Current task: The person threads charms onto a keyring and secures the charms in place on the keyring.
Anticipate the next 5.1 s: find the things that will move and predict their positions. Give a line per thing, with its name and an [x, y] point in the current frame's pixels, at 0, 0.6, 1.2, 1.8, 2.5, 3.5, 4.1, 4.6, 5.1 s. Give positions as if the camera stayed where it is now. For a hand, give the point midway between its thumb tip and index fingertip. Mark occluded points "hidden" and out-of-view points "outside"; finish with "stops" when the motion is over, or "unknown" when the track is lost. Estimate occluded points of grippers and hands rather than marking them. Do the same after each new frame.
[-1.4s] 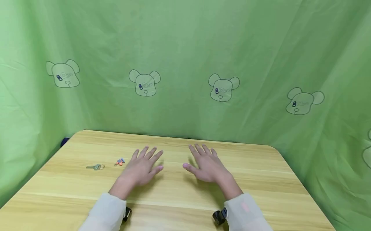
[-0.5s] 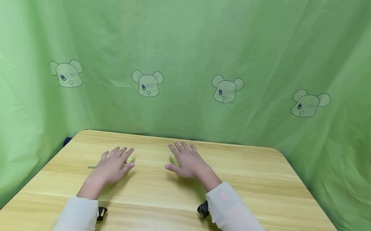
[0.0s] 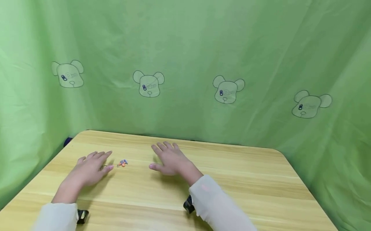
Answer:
metal key on a keyring: [97, 168] [97, 168] [98, 166] [98, 165] [100, 163] [127, 153] [153, 154] [177, 151] [185, 151]
small colorful charm: [123, 163] [123, 163] [118, 163] hidden hidden [142, 153] [165, 154] [184, 152] [188, 153]
left hand: [123, 158] [110, 167] [115, 168] [115, 168] [112, 160] [138, 144] [164, 144] [184, 144] [192, 143]
right hand: [160, 154] [137, 159] [128, 164] [130, 163] [133, 154] [150, 148] [172, 147] [191, 145] [196, 145]

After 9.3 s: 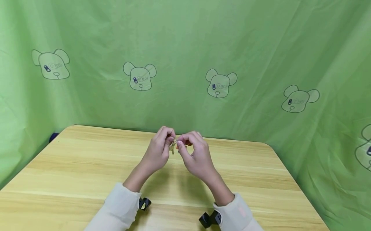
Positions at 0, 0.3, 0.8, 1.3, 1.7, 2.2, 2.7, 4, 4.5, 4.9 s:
small colorful charm: [178, 149] [178, 149] [178, 150] [181, 150] [181, 150] [188, 147] [188, 146] [182, 151] stops

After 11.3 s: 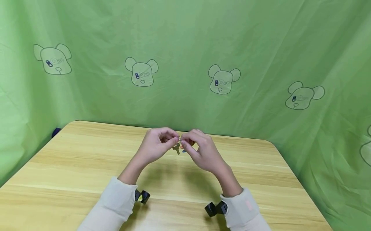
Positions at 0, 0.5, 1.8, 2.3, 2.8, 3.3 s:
metal key on a keyring: [177, 148] [176, 147] [172, 147] [171, 160] [175, 173] [180, 175]
small colorful charm: [184, 149] [183, 149] [186, 153] [185, 165] [188, 176] [192, 178]
left hand: [188, 139] [187, 139] [183, 141] [178, 157] [182, 168] [187, 170]
right hand: [190, 142] [190, 142] [191, 147] [189, 161] [194, 172] [198, 174]

